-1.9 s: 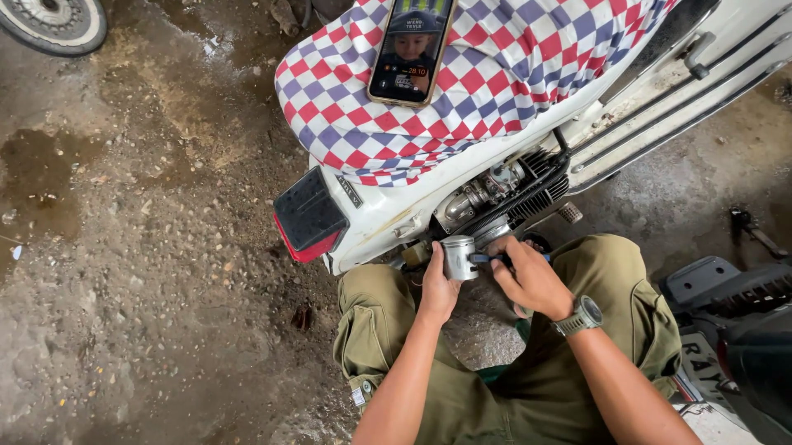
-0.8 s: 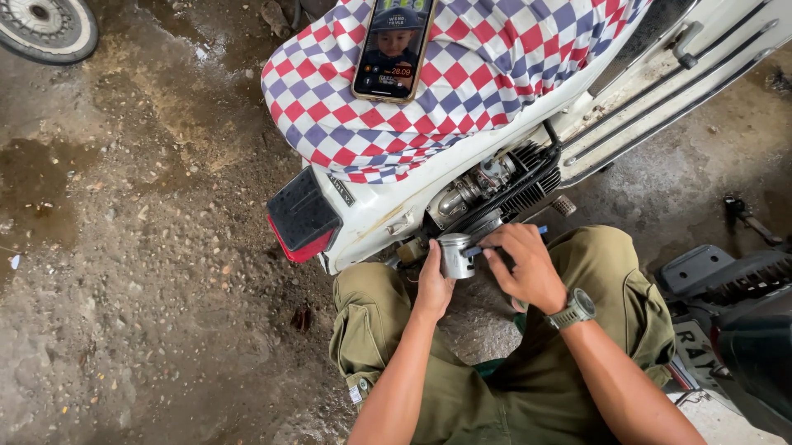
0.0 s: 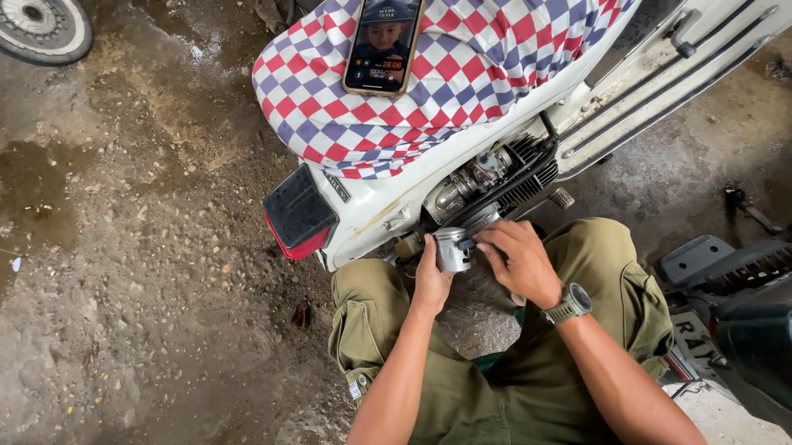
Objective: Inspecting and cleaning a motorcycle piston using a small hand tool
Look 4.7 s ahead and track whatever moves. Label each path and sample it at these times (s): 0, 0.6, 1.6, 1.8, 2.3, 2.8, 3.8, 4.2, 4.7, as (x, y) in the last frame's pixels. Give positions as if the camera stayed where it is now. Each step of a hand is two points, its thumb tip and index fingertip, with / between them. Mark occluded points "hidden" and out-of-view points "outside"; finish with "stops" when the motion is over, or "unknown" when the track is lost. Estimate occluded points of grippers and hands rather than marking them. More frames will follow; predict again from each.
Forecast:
silver metal piston: (452, 250) (454, 252) (453, 252) (450, 251) (452, 250) (456, 259) (458, 301) (459, 311) (459, 321)
small blue-handled file: (493, 239) (494, 241) (494, 243) (493, 243) (488, 242) (496, 244) (500, 310) (510, 321) (512, 338)
left hand: (431, 237)/(448, 228) (433, 239)/(450, 229) (431, 240)/(451, 230) (430, 241)/(449, 231) (435, 234)/(444, 226) (438, 236)/(439, 232) (436, 293)/(463, 279) (436, 299)/(466, 289) (435, 309)/(464, 297)
right hand: (479, 245)/(476, 240) (483, 242)/(476, 236) (477, 252)/(473, 241) (481, 250)/(477, 238) (476, 249)/(471, 242) (480, 252)/(476, 248) (488, 316)/(492, 314) (488, 327)/(493, 321) (499, 343)/(492, 339)

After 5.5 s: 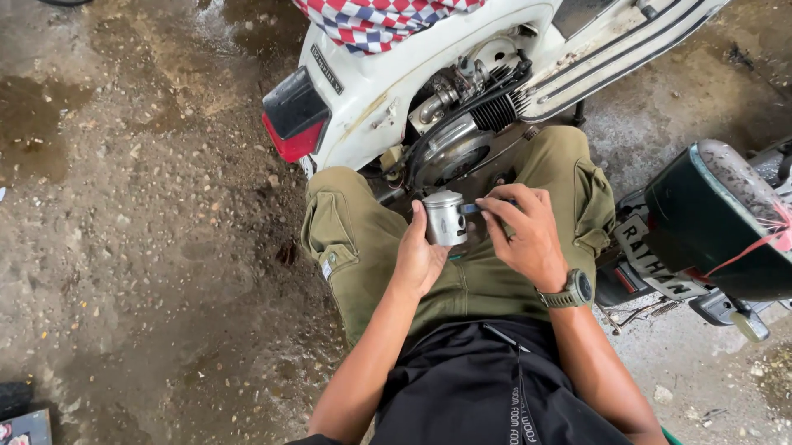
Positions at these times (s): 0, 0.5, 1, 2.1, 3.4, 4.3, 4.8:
silver metal piston: (445, 219) (444, 226) (446, 227) (448, 229) (459, 232) (454, 229) (450, 229)
small blue-handled file: (493, 205) (484, 221) (491, 218) (499, 220) (499, 216) (494, 216) (487, 222)
left hand: (417, 201)/(453, 200) (414, 207)/(451, 204) (419, 207)/(454, 203) (421, 208)/(455, 204) (437, 213)/(461, 210) (430, 213)/(455, 203) (424, 212)/(453, 205)
right hand: (487, 208)/(481, 204) (473, 226)/(466, 224) (481, 222)/(473, 217) (478, 226)/(472, 222) (491, 222)/(482, 215) (486, 223)/(480, 214) (478, 228)/(470, 221)

